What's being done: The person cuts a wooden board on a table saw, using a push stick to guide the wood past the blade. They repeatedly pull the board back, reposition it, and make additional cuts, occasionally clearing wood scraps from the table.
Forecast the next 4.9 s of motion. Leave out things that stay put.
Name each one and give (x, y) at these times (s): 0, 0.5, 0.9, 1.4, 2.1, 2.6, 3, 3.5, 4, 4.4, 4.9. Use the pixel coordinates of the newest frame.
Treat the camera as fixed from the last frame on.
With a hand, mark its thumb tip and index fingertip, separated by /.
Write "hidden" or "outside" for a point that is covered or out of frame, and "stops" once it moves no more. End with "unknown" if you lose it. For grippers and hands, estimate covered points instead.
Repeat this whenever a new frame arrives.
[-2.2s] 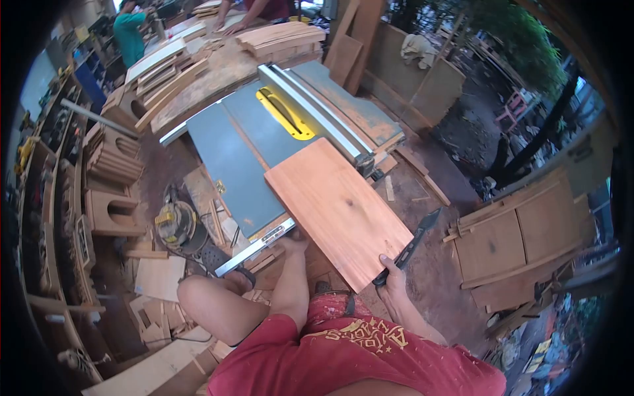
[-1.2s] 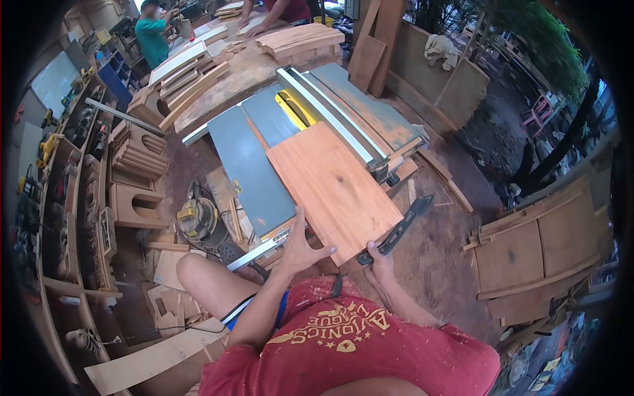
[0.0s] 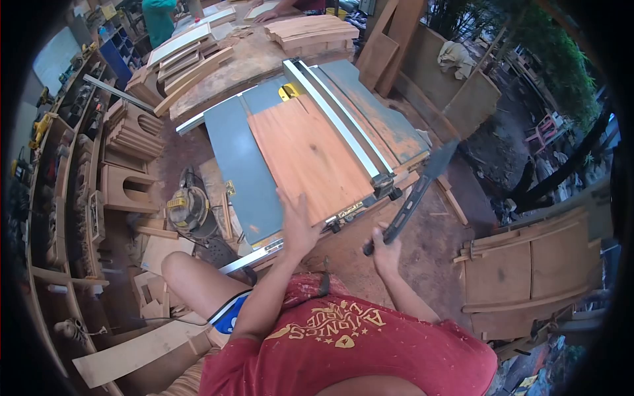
wide wooden board: (308, 157) (300, 143) (292, 134) (280, 122) (271, 109) (265, 103) (258, 98) (261, 107) (278, 172) (316, 227) (350, 219)
black push stick: (412, 200) (394, 209) (381, 191) (369, 173) (350, 149) (340, 137) (334, 126) (272, 45) (389, 217) (409, 245) (414, 262)
narrow wooden strip: hidden hidden hidden hidden hidden (295, 90) (292, 86) (261, 55) stops
left hand: (323, 223)/(302, 194) (316, 204)/(294, 177) (308, 193)/(286, 165) (299, 180)/(285, 150) (290, 162)/(276, 134) (283, 149)/(270, 124) (278, 141)/(265, 116) (278, 154)/(265, 127) (299, 223)/(269, 218) (346, 293)/(324, 278) (322, 231)/(301, 198)
right hand: (376, 228)/(377, 228) (432, 265)/(431, 240) (423, 243)/(418, 217) (413, 222)/(406, 197) (397, 191)/(387, 166) (385, 170)/(375, 151) (371, 153)/(365, 135) (293, 59)/(293, 50) (350, 246)/(357, 256) (368, 268)/(377, 275) (383, 275)/(388, 277)

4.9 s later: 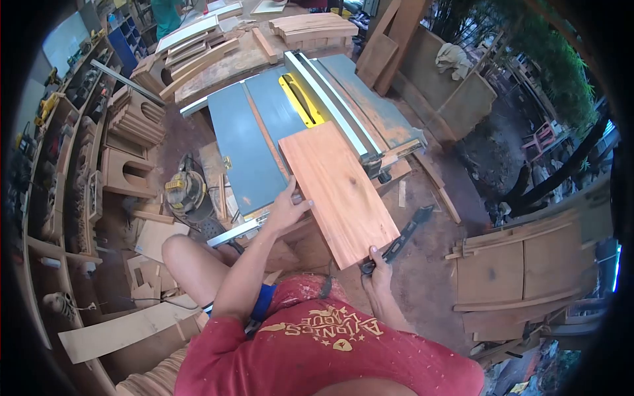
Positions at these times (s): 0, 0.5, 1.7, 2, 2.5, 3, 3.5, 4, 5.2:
wide wooden board: (338, 192) (329, 175) (305, 130) (301, 121) (290, 105) (283, 95) (278, 88) (268, 83) (293, 163)
black push stick: (400, 240) (399, 215) (377, 181) (411, 180) (365, 159) (352, 137) (342, 122) (335, 112) (390, 192)
narrow wooden strip: hidden hidden hidden hidden hidden hidden (283, 68) (275, 64) (245, 44)
left hand: (310, 202)/(293, 171) (302, 185)/(286, 159) (317, 191)/(287, 163) (309, 176)/(281, 150) (300, 159)/(277, 135) (293, 146)/(275, 122) (287, 135)/(272, 112) (283, 126)/(268, 104) (304, 204)/(284, 199)
right hand: (370, 251)/(375, 254) (361, 235)/(367, 240) (346, 193)/(346, 198) (395, 226)/(400, 219) (410, 204)/(402, 181) (394, 176)/(387, 155) (383, 154)/(373, 135) (374, 137)/(366, 121) (348, 224)/(355, 226)

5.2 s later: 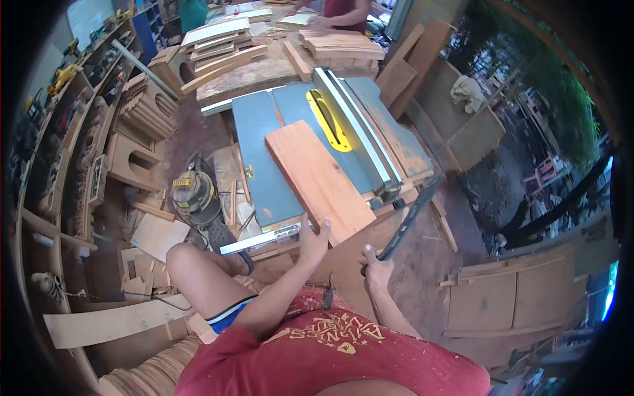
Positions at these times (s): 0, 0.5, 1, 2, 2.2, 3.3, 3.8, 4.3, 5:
wide wooden board: (319, 181) (360, 219) (360, 203) (345, 165) (341, 158) (330, 128) (322, 115) (315, 103) (304, 93)
black push stick: (408, 219) (413, 267) (410, 251) (401, 213) (400, 202) (395, 193) (384, 168) (372, 149) (362, 131)
left hand: (327, 222)/(305, 215) (347, 230)/(328, 204) (344, 215)/(328, 188) (348, 231)/(328, 190) (346, 222)/(326, 184) (330, 184)/(320, 157) (324, 167)/(314, 143) (316, 151)/(308, 129) (308, 136)/(300, 115)
right hand: (366, 245)/(371, 248) (382, 270)/(388, 270) (382, 264)/(387, 265) (363, 223)/(366, 228) (360, 212)/(362, 217) (430, 241)/(427, 218) (422, 214)/(416, 191) (409, 189)/(403, 166) (396, 161)/(390, 143)

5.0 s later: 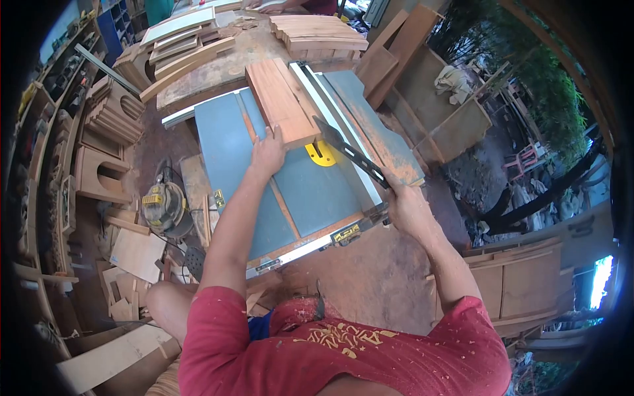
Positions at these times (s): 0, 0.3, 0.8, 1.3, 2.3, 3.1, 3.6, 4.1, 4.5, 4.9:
wide wooden board: (278, 102) (274, 93) (291, 195) (353, 255) (346, 208) (333, 179) (326, 164) (322, 152) (314, 141) (307, 129)
black push stick: (353, 153) (336, 121) (389, 151) (418, 290) (408, 248) (395, 221) (410, 206) (393, 235) (385, 215) (376, 198)
narrow wooden strip: (298, 94) (285, 77) (284, 67) stops
left hand: (284, 149)/(274, 125) (277, 137)/(267, 116) (307, 250)/(273, 236) (354, 294)/(323, 266) (330, 214)/(312, 190) (350, 253)/(322, 209) (338, 229)/(310, 191) (329, 211)/(302, 173) (322, 201)/(296, 162) (313, 189)/(291, 150)
right hand: (395, 192)/(387, 169) (368, 145)/(358, 124) (378, 234)/(377, 233) (384, 302)/(389, 307) (377, 267)/(378, 271) (360, 236)/(357, 244) (382, 252)/(380, 250) (426, 287)/(426, 263) (424, 267)/(421, 240) (417, 251)/(413, 222)

